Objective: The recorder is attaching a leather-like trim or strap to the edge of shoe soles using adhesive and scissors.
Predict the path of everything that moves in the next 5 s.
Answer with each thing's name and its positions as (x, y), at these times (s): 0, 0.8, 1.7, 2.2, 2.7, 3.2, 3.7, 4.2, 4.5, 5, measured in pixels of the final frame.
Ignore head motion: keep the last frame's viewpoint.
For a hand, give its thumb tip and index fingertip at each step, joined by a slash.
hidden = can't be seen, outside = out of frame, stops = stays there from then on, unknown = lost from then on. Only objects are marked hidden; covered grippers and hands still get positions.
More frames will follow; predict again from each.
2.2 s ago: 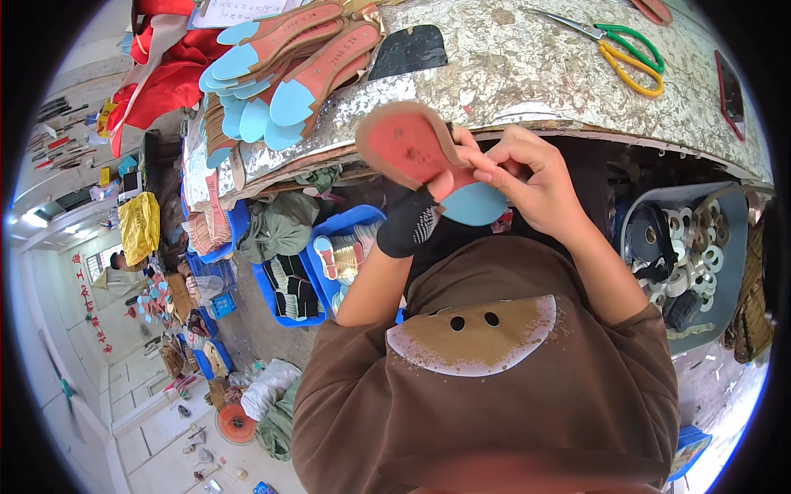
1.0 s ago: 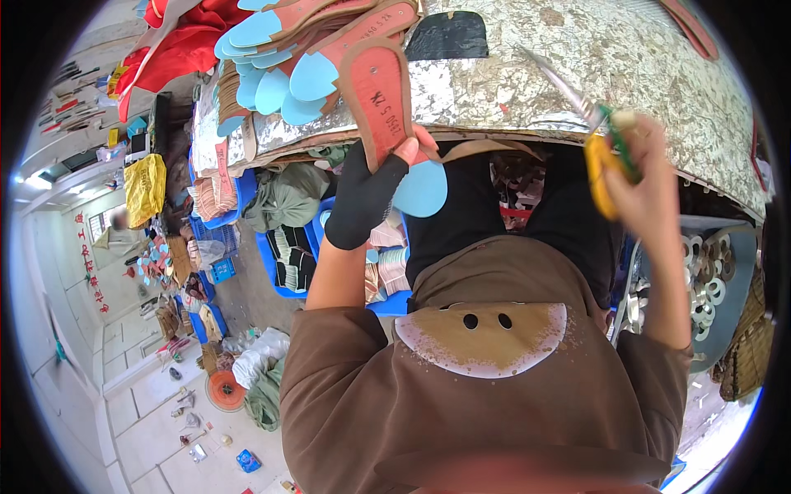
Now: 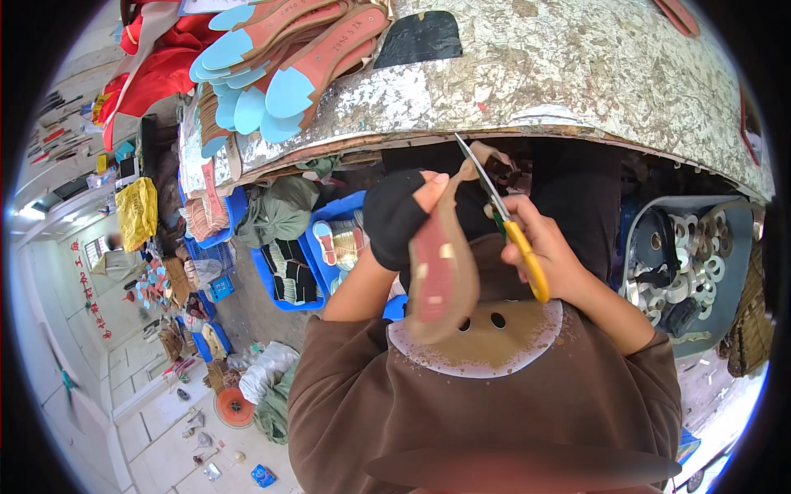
scissors with green and yellow handles: (507, 222) (604, 55) stops
pink insole with blue toe: (441, 253) (384, 163) (263, 34) (284, 33) stops
long tan trim strip: (480, 154) hidden hidden (740, 224) hidden (757, 228) (696, 254) (604, 267) (595, 238) (514, 203)
left hand: (445, 201)/(444, 177) (434, 167)/(426, 149) (324, 6)/outside (431, 91)/(437, 45) (397, 138)/(403, 100) (482, 173)/(496, 140) (616, 275)/(618, 274) (465, 265)/(460, 268) (500, 256)/(498, 267) (396, 154)/(449, 126)
right hand: (494, 258)/(497, 209) (509, 171)/(510, 169) (573, 187)/(578, 185) (740, 223)/(738, 226) unknown

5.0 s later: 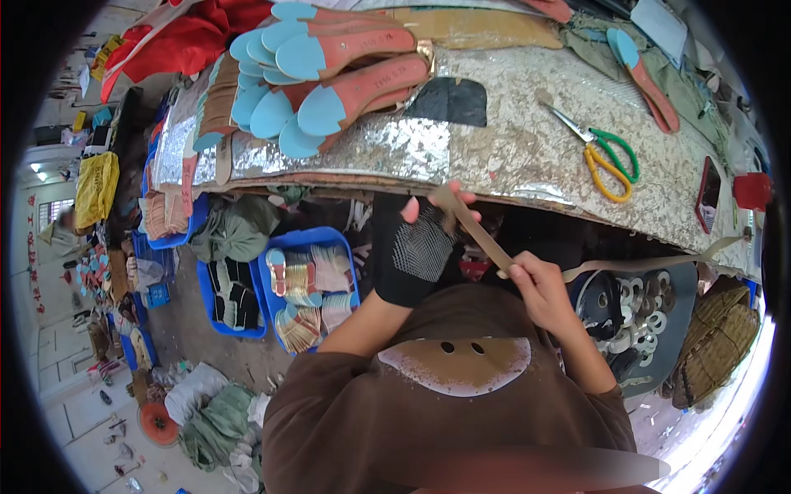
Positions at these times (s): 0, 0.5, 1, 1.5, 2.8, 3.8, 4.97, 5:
scissors with green and yellow handles: (593, 146) (593, 146) (596, 146) (593, 218) (528, 286) (630, 150) stops
pink insole with blue toe: outside outside outside outside outside outside (509, 19) (507, 13)
long tan trim strip: (501, 258) (507, 273) (525, 280) (522, 271) (505, 271) (628, 260) (579, 274) (578, 276)
left hand: (408, 199)/(456, 184) (486, 242)/(474, 192) (480, 235)/(479, 234) (466, 225)/(466, 219) (484, 244)/(482, 244) (530, 217)/(531, 207) (500, 31)/(505, 4) (503, 28)/outside
right hand: (511, 270)/(511, 269) (505, 255)/(513, 224) (610, 170)/(615, 141) (579, 236)/(597, 191) (514, 316)/(519, 269) (538, 223)/(539, 205) (563, 168)/(573, 184) (564, 168)/(574, 183)

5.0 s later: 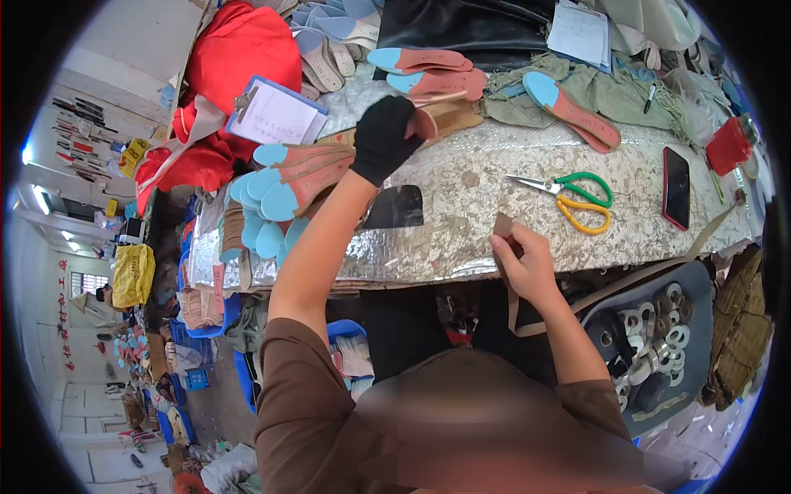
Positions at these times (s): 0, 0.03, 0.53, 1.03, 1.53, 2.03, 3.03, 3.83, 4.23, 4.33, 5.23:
pink insole with blue toe: (420, 122) (414, 120) (420, 254) (371, 278) (389, 274) (390, 273) (401, 273) (441, 286) (435, 314) (425, 318) (381, 340)
pink insole with blue toe: (436, 99) (432, 98) (387, 166) stops
long tan trim strip: (531, 330) (531, 331) (512, 332) (495, 333) (506, 294) (505, 294) (456, 241) (489, 262) (498, 289) (492, 290) (531, 318)
left hand: (422, 133)/(415, 108) (421, 131)/(408, 105) (461, 265)/(462, 210) (414, 255)/(411, 239) (415, 243)/(405, 217) (418, 241)/(412, 224) (430, 243)/(437, 235) (475, 268)/(474, 257) (461, 305)/(453, 290) (455, 312)/(447, 297) (429, 293)/(435, 274)
right hand: (494, 241)/(510, 250) (495, 240)/(512, 249) (526, 223)/(519, 222) (443, 239)/(443, 226) (430, 227)/(428, 218) (425, 232)/(422, 223) (471, 240)/(479, 237) (498, 266)/(503, 258) (504, 283)/(532, 289) (501, 285)/(526, 294) (439, 300)/(446, 296)

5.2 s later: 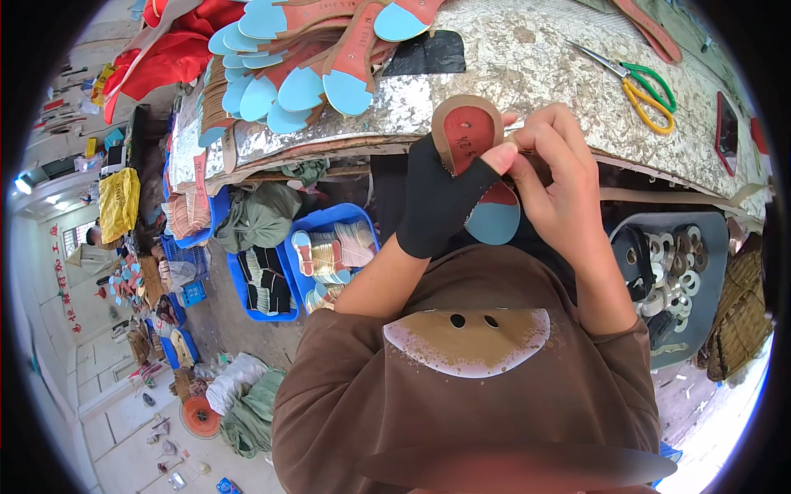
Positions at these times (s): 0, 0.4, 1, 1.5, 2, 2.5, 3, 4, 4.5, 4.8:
scissors with green and yellow handles: (628, 79) (628, 79) (628, 79) (628, 79) (627, 75) (589, 162) (523, 233) (598, 104) (604, 83) (604, 83)
pink insole with blue toe: (480, 169) (479, 174) (436, 183) (463, 160) (438, 126) (412, 111) (480, 241) (394, 181) (403, 180) (410, 189)
long tan trim strip: (624, 195) (623, 190) (624, 196) (626, 187) (578, 164) (528, 146) (601, 177) (612, 176) stops
left hand: (494, 138)/(497, 120) (497, 144)/(503, 144) (488, 183)/(485, 166) (506, 193)/(523, 161) (447, 144)/(469, 155) (441, 125)/(453, 125) (482, 199)/(496, 172) (449, 190)/(440, 173) (458, 179)/(453, 169) (470, 198)/(460, 181)
right hand: (502, 154)/(516, 148) (504, 187)/(519, 182) (523, 180)/(513, 166) (517, 178)/(518, 174) (640, 117)/(635, 94) (587, 197)/(597, 135) (506, 259)/(513, 213) (613, 133)/(621, 99) (498, 181)/(498, 157) (489, 200)/(486, 190)

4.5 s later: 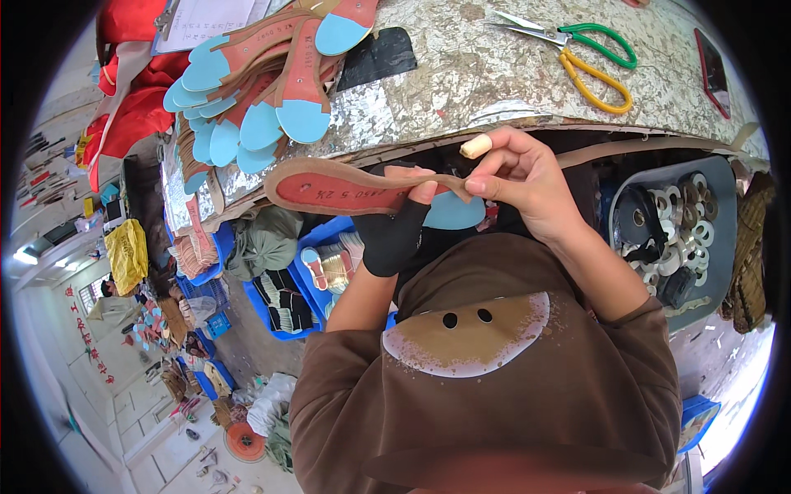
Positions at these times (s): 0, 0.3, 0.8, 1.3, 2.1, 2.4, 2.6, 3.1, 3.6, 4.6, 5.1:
scissors with green and yellow handles: (569, 47) (569, 47) (569, 47) (569, 47) (604, 39) (609, 33) (618, 41) stops
pink insole with blue toe: (377, 195) (385, 203) (385, 170) (341, 122) (255, 110) stops
pink insole with blue toe: (355, 15) (355, 15) (355, 15) (355, 15) outside (439, 46) (453, 69) (445, 72) stops
long tan trim strip: (599, 151) (599, 151) (599, 151) (599, 151) (599, 151) (599, 151) (522, 171) hidden hidden (531, 176) (592, 184)
left hand: (429, 186)/(423, 176) (443, 206)/(431, 187) (432, 175)/(425, 164) (296, 101)/(302, 85) (386, 17)/outside (434, 78)/(427, 22) (468, 99)/(462, 44) (480, 214)/(471, 174) (563, 220)/(546, 194) (502, 206)/(505, 194) (383, 210)/(379, 203)
right hand: (470, 180)/(468, 153) (465, 202)/(461, 191) (459, 189)/(479, 193) (453, 182)/(460, 178) (610, 52)/(615, 35) (615, 52)/(619, 38) (548, 162)/(536, 148) (510, 175)/(497, 152) (517, 174)/(502, 157) (557, 186)/(561, 158) (588, 189)/(596, 178)

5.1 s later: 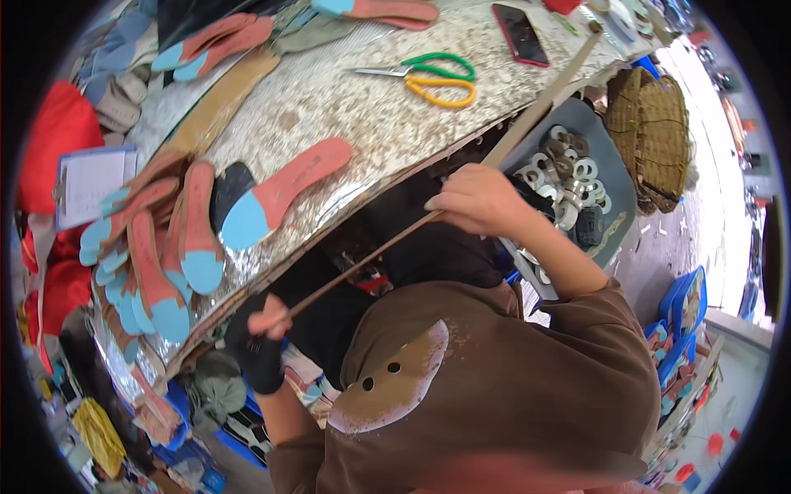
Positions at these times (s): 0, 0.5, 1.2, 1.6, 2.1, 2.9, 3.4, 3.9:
long tan trim strip: (426, 219) (443, 250) (429, 235) (411, 216) (429, 210) (397, 262) (405, 274) (412, 263)
left hand: (283, 324)/(278, 320) (206, 374)/(206, 373) (311, 276)/(310, 268) (246, 210)/(236, 187) (317, 250)/(319, 249) (348, 244)/(366, 230) (306, 261)/(323, 246) (375, 261)/(400, 273)
right hand: (442, 216)/(442, 203) (596, 172)/(590, 164) (308, 239)/(318, 256) (291, 231)/(293, 228) (328, 198)/(332, 198) (427, 263)/(417, 237) (454, 265)/(447, 241) (406, 231)/(395, 230)

